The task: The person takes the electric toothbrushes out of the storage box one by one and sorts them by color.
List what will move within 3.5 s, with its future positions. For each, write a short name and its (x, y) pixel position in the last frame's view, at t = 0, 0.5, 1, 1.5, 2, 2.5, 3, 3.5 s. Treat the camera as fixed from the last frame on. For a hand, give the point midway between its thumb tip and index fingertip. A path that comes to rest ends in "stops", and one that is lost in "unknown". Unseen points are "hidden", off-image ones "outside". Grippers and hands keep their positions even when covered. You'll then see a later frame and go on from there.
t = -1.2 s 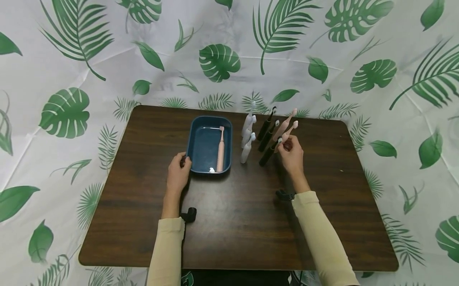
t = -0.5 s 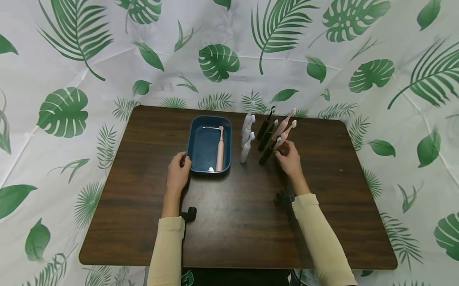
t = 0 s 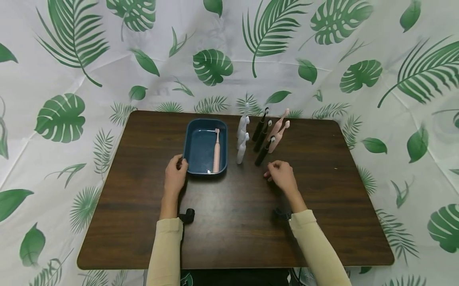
pink electric toothbrush: (217, 152) (217, 152) (217, 152) (216, 151) (215, 152) (210, 149) (209, 145) (209, 137)
right hand: (269, 165) (236, 166) (213, 151) (215, 143) (215, 149) (210, 150) (210, 148) (211, 139)

